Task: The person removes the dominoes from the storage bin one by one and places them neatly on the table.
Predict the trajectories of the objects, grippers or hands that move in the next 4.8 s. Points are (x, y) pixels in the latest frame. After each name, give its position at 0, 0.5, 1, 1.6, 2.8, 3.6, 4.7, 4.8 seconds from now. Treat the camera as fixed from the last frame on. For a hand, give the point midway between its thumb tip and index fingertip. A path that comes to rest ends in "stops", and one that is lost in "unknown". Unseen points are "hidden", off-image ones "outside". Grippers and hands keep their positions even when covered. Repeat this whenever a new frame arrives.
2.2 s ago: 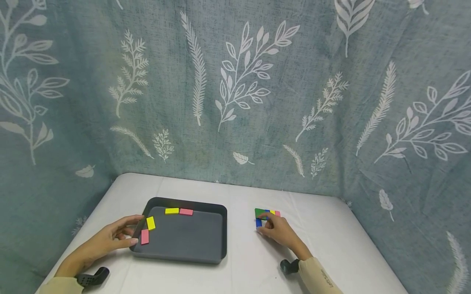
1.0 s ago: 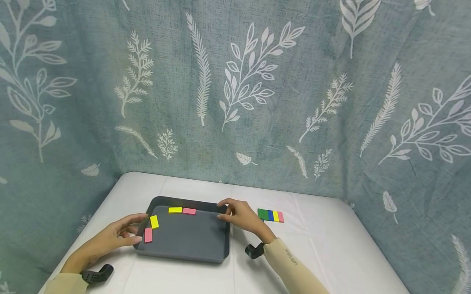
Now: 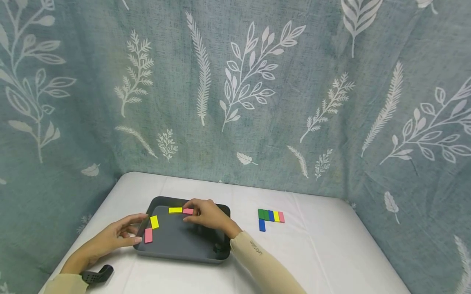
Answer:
yellow domino: (155, 221) (155, 221) (155, 221) (155, 221) (161, 218) (181, 215) (218, 208) (221, 208)
right hand: (191, 212) (179, 215) (170, 218) (165, 219) (170, 216) (190, 213) (224, 206) (227, 207)

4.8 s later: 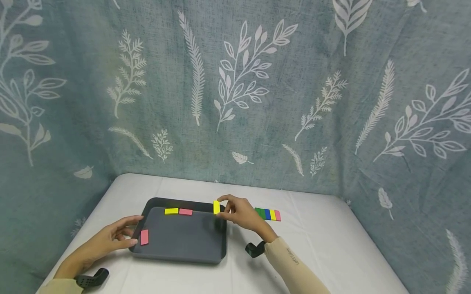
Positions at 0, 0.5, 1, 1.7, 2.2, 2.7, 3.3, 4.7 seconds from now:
yellow domino: (216, 207) (234, 211) (251, 215) (263, 221) stops
right hand: (223, 206) (239, 210) (255, 213) (268, 220) (271, 222) (270, 222) (268, 218) (207, 210)

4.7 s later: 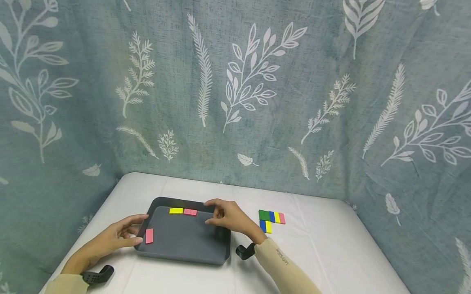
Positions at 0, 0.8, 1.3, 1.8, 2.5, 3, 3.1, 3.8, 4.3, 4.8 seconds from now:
pink domino: (149, 236) (149, 236) (149, 236) (149, 236) (148, 234) (151, 229) (151, 229) (158, 223) (179, 214) (196, 211)
right hand: (212, 211) (184, 219) (171, 224) (162, 230) (160, 231) (162, 226) (162, 226) (170, 219) (188, 213) (205, 211)

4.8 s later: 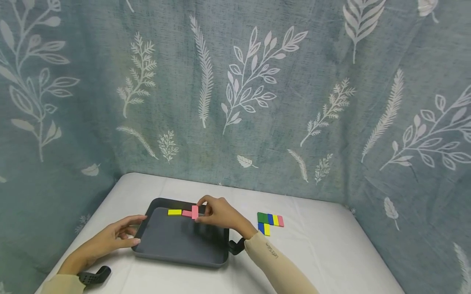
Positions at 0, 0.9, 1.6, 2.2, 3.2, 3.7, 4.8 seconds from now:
pink domino: (195, 212) (223, 214) (246, 220) (263, 225) (274, 229) stops
right hand: (204, 211) (230, 214) (253, 219) (269, 224) (279, 228) (279, 228) (251, 208)

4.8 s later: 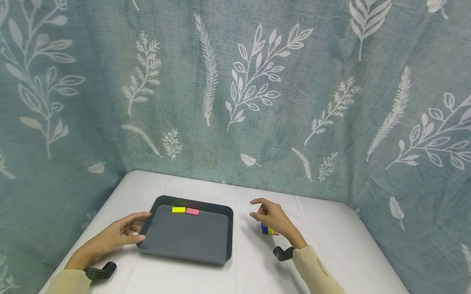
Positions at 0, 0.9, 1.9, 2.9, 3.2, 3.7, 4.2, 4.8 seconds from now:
pink domino: (193, 212) (193, 212) (192, 212) (193, 221) (193, 222) (196, 217) (206, 211) (222, 211)
right hand: (255, 207) (217, 204) (201, 212) (201, 219) (201, 220) (203, 215) (213, 210) (228, 210)

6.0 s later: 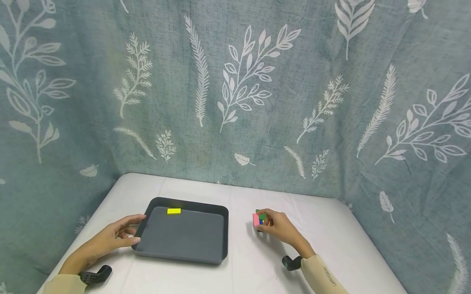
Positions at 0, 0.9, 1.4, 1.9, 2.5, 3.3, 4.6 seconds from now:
pink domino: (256, 220) (277, 226) stops
right hand: (261, 218) (281, 224) (281, 224) (278, 220) (251, 208) (216, 205) (188, 210)

